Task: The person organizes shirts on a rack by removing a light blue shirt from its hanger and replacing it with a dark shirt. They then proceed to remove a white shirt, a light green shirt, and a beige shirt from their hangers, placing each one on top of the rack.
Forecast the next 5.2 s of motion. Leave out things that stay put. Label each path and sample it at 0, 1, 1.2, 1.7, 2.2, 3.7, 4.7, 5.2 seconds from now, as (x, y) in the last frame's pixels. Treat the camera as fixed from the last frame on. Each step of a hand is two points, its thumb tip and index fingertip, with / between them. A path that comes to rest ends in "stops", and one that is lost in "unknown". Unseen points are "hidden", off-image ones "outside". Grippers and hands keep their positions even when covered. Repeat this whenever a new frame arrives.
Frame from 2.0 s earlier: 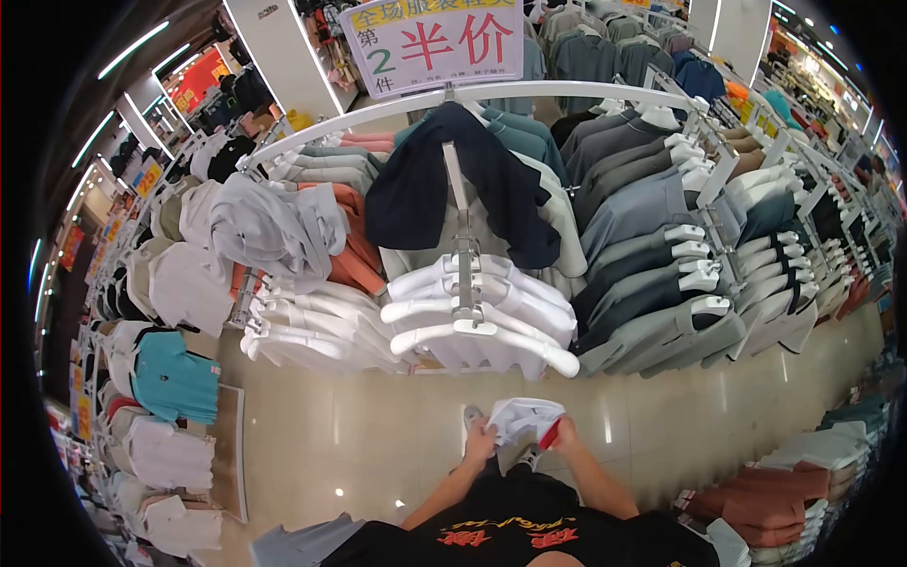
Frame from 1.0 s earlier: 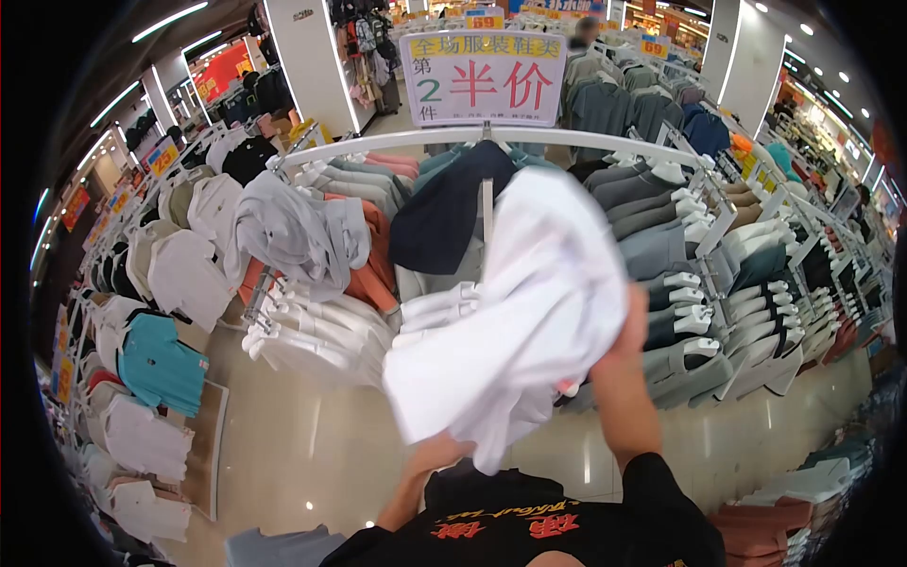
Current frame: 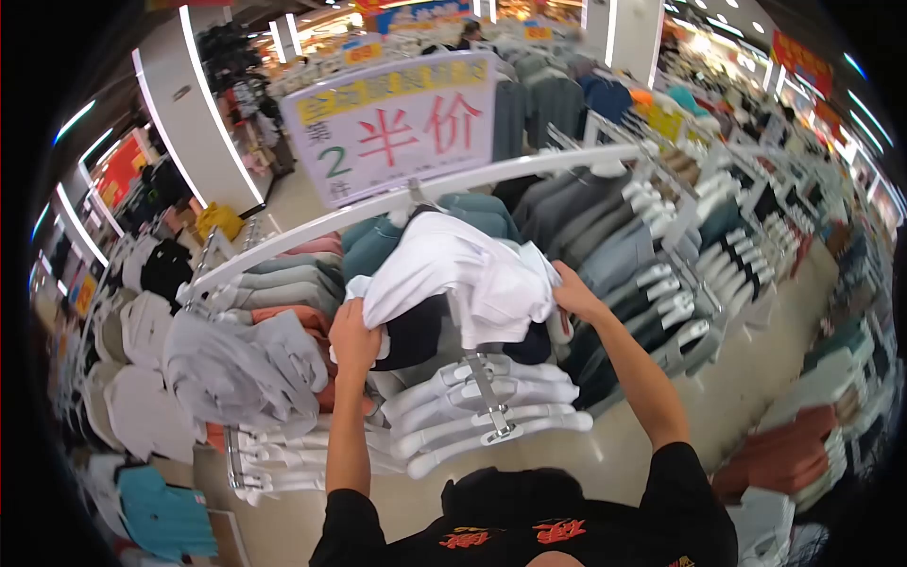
white shirt: (461, 274) (466, 294) stops
light green polo shirt: (677, 357) (677, 357) (677, 357) (677, 357) (673, 357) (671, 359) (668, 366) (665, 372)
left hand: (373, 316)/(366, 303) (645, 427)/(650, 419) (693, 403)/(697, 385) (688, 373)/(688, 347) (688, 352)/(683, 352) (691, 363)/(685, 357) (681, 363)/(673, 359) (688, 366)/(677, 366)
right hand: (544, 285)/(544, 269) (690, 410)/(685, 407) (699, 389)/(693, 389) (682, 353)/(678, 357) (686, 354)/(681, 357) (688, 357)/(682, 356) (690, 355)/(684, 357) (690, 365)/(685, 363)

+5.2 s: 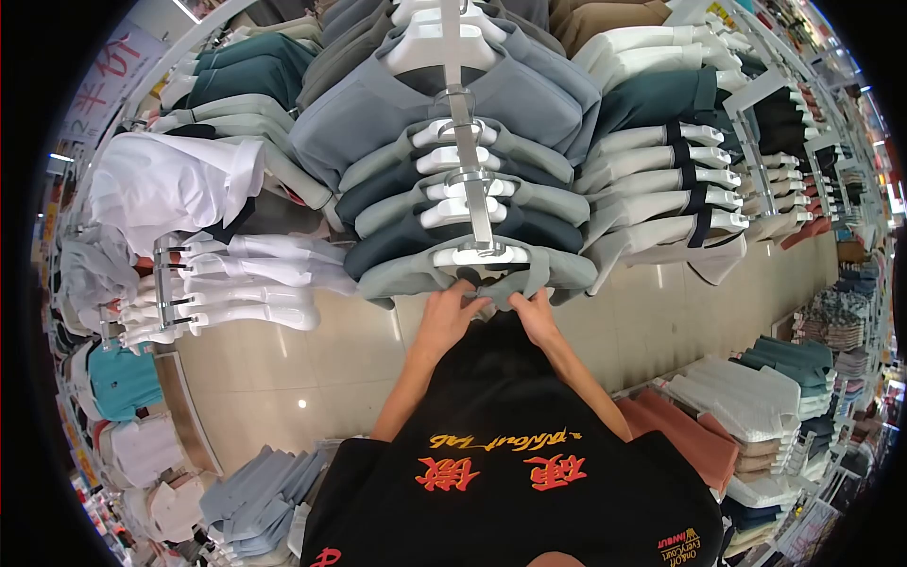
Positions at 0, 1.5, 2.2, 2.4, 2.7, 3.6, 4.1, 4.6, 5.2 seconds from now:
left hand: (484, 299)/(471, 289) (482, 313)/(474, 305) (501, 324)/(498, 318) (494, 321)/(489, 314) (489, 323)/(485, 317) (487, 308)/(479, 305) (483, 309)/(478, 308) (486, 308)/(479, 308) (427, 283)/(386, 259)
right hand: (508, 294)/(504, 286) (500, 300)/(494, 296) (506, 300)/(506, 296) (492, 311)/(497, 309) (489, 312)/(492, 308) (491, 299)/(493, 294) (483, 300)/(484, 297) (487, 296)/(487, 293) (535, 286)/(561, 261)

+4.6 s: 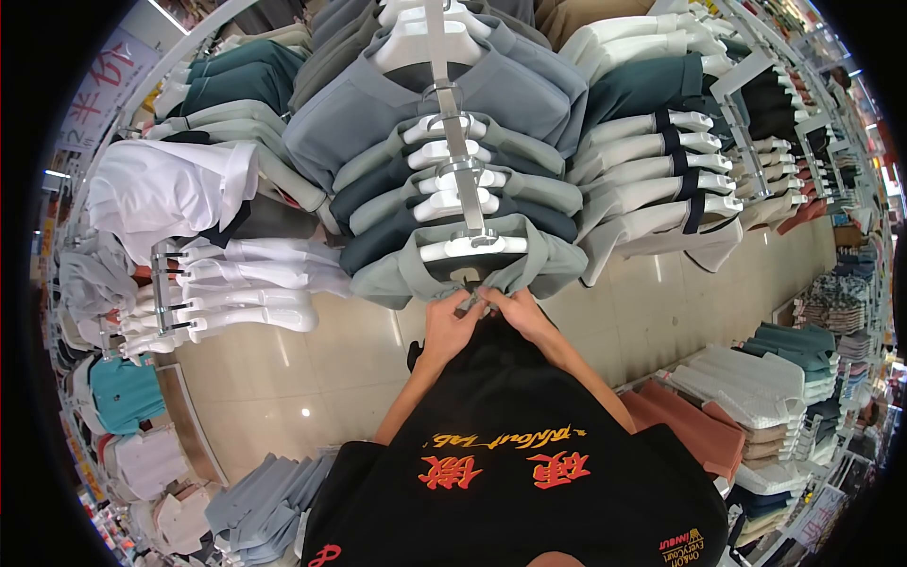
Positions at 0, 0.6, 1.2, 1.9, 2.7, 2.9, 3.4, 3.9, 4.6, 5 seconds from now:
light green polo shirt: (471, 279) (472, 267) (460, 284) (486, 315) (510, 337) (524, 353) (532, 361) (456, 280) outside (470, 10)
left hand: (483, 301)/(476, 301) (423, 276)/(381, 253) (379, 319)/(370, 284) (437, 344)/(446, 325) (518, 377)/(509, 356) (566, 417)/(547, 386) (540, 433)/(500, 360) (541, 384)/(524, 345) unknown
right hand: (483, 289)/(484, 286) (531, 276)/(555, 249) (525, 266)/(537, 242) (543, 308)/(550, 264) (532, 355)/(525, 339) (535, 390)/(527, 354) (559, 410)/(537, 352) (549, 430)/(461, 283) unknown

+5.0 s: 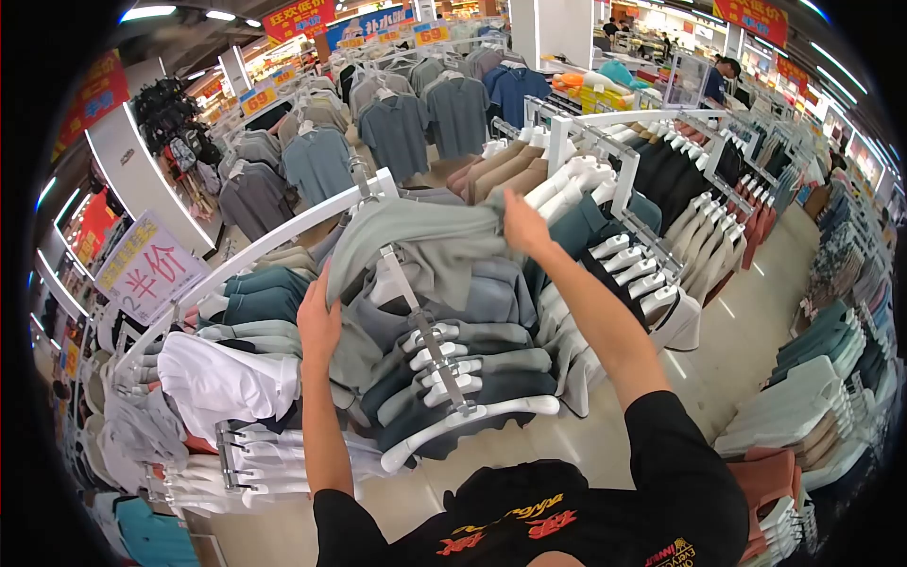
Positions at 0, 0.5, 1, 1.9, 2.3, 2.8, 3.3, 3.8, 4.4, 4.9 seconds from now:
light green polo shirt: (421, 244) (414, 266) (399, 274) stops
dark gray polo shirt: (461, 397) (461, 397) (461, 397) (460, 410) (457, 412) stops
left hand: (337, 298)/(328, 263) (346, 368)/(322, 339) (471, 470)/(460, 445) (470, 426)/(463, 421) (470, 428)/(465, 424) (469, 431)/(461, 429) (471, 431)/(465, 427) (471, 431)/(468, 429) (468, 427)/(466, 424) (471, 424)/(465, 419)
right hand: (510, 216)/(510, 199) (515, 240)/(520, 267) (530, 421)/(537, 427) (475, 418)/(478, 415) (471, 421)/(475, 416) (470, 426)/(468, 421) (469, 425)/(466, 422) (468, 428)/(466, 424) (472, 418)/(477, 417) (471, 412)/(476, 405)

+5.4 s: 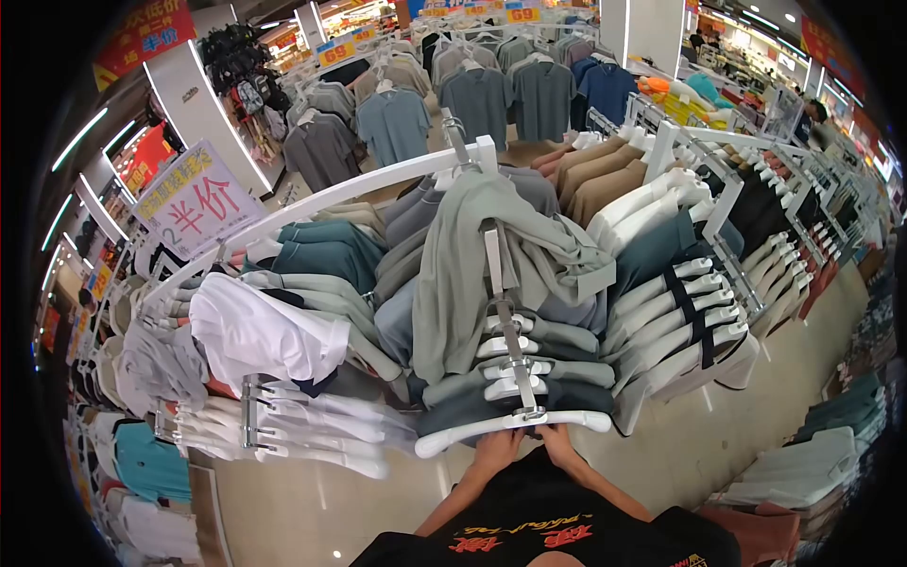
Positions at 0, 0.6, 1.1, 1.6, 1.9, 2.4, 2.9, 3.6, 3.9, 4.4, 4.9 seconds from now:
dark gray polo shirt: (513, 408) (519, 413) (519, 415) (523, 424) (526, 425) (522, 431) (518, 434) (522, 453) (523, 446) (524, 440) (510, 440)
left hand: (522, 429)/(515, 422) (526, 440)/(523, 439) (533, 443)/(529, 446) (534, 445)/(531, 441) (533, 452)/(534, 457) (533, 462)/(533, 459) (532, 458)/(530, 454) (484, 436)/(486, 427) (496, 408)/(476, 390) (453, 425)/(448, 399) (420, 434)/(426, 416)
right hand: (533, 424)/(532, 419) (527, 434)/(533, 426) (531, 435)/(541, 438) (546, 439)/(550, 432) (544, 436)/(551, 434) (537, 450)/(544, 443) (540, 452)/(544, 445) (576, 439)/(576, 435) (547, 401)/(552, 380) (562, 400)/(567, 379) (564, 396)/(565, 375)

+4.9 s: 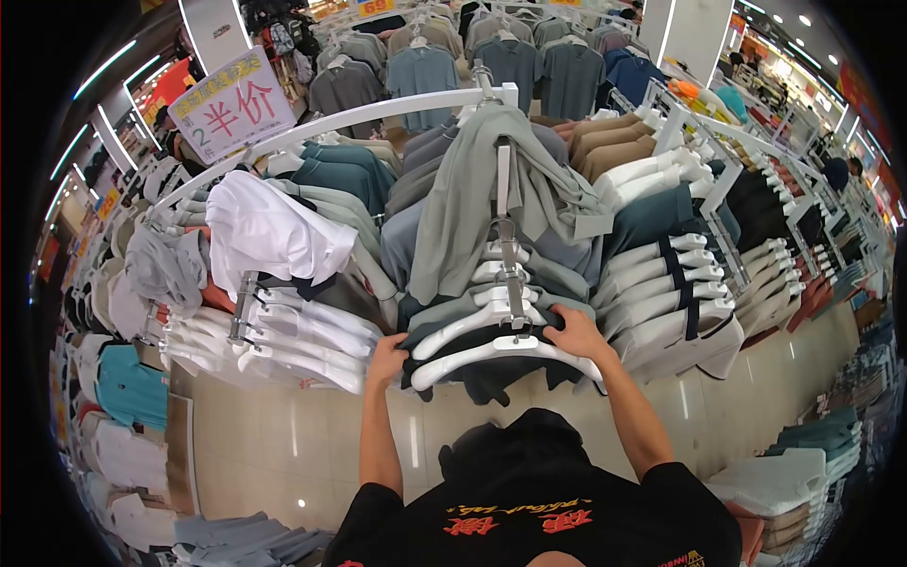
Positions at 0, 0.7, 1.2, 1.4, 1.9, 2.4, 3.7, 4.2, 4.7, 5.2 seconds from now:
dark gray polo shirt: (492, 369) (490, 364) (510, 385) (524, 400) (532, 440) (552, 450) (526, 149) (502, 169) (526, 180) (526, 180)
left hand: (405, 354)/(413, 337) (431, 376)/(439, 367) (459, 397)/(466, 394) (479, 411)/(483, 412) (554, 459)/(545, 446) (572, 474)/(548, 442) (405, 187)/(410, 158) (430, 233)/(417, 203) (408, 275)/(388, 243) (616, 358)/(629, 349)
right hand: (550, 330)/(553, 311) (548, 339)/(551, 319) (577, 363)/(566, 345) (583, 380)/(573, 371) (539, 434)/(532, 436) (570, 460)/(558, 445) (626, 118)/(629, 116) (571, 189)/(581, 197) (627, 226)/(634, 218) (701, 341)/(699, 339)

